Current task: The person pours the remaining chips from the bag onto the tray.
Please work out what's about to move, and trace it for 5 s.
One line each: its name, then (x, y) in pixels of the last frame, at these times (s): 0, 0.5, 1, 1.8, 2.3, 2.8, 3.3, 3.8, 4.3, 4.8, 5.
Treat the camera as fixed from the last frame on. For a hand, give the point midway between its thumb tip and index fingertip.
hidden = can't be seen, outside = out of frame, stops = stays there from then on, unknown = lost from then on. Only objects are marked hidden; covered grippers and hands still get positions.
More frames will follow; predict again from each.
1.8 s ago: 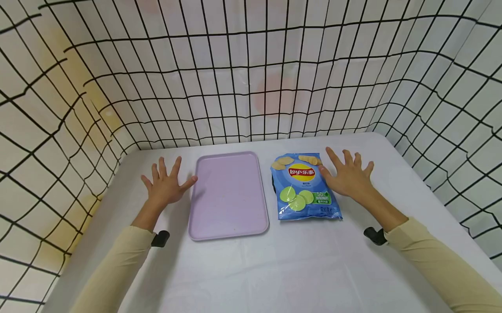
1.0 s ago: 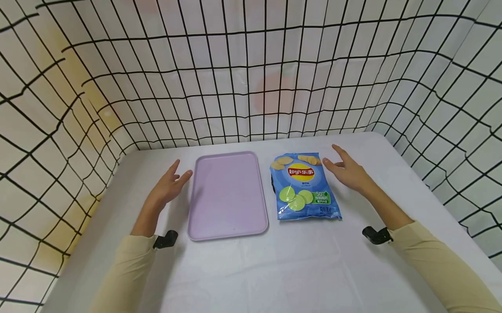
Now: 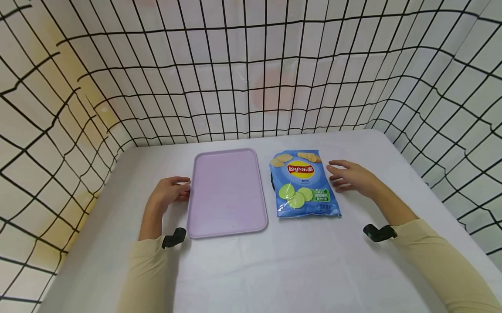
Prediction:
right hand: (331, 165) (330, 173) (328, 179) (325, 180) stops

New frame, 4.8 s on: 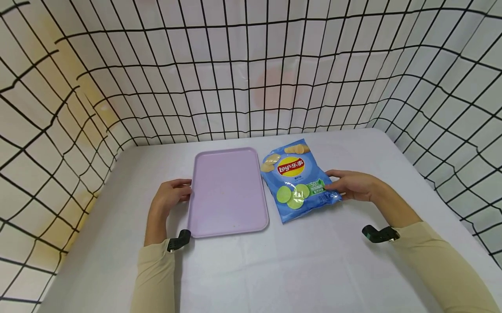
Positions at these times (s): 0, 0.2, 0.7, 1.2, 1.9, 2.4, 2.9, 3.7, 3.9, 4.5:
blue Lay's chip bag: (298, 180) (298, 179) (295, 177) (294, 167) (274, 152) (257, 150) (250, 150) (245, 153) stops
right hand: (325, 181) (324, 180) (323, 180) (325, 172) (304, 155) (289, 151) (285, 150) (278, 144) stops

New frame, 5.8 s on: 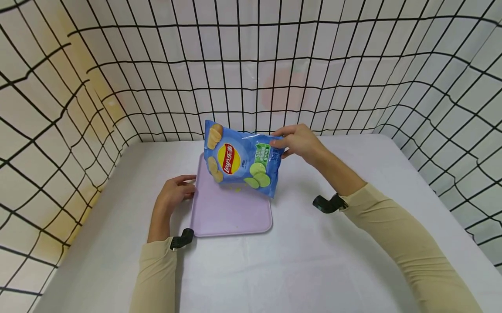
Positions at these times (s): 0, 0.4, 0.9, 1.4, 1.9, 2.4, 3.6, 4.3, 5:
blue Lay's chip bag: (242, 158) (239, 158) (237, 157) (235, 155) (234, 155) (234, 152) (232, 149) (233, 156) (236, 159)
right hand: (273, 140) (270, 140) (267, 136) (265, 134) stops

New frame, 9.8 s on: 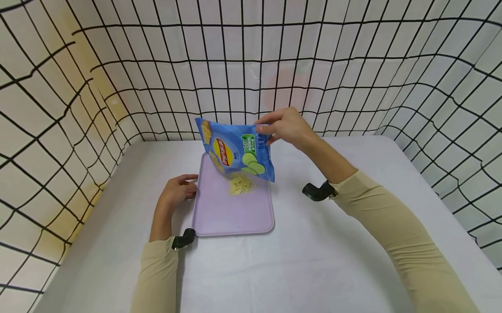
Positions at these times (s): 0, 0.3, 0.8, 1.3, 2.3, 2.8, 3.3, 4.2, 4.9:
right hand: (259, 128) (261, 128) (263, 127) (265, 128) (266, 124) stops

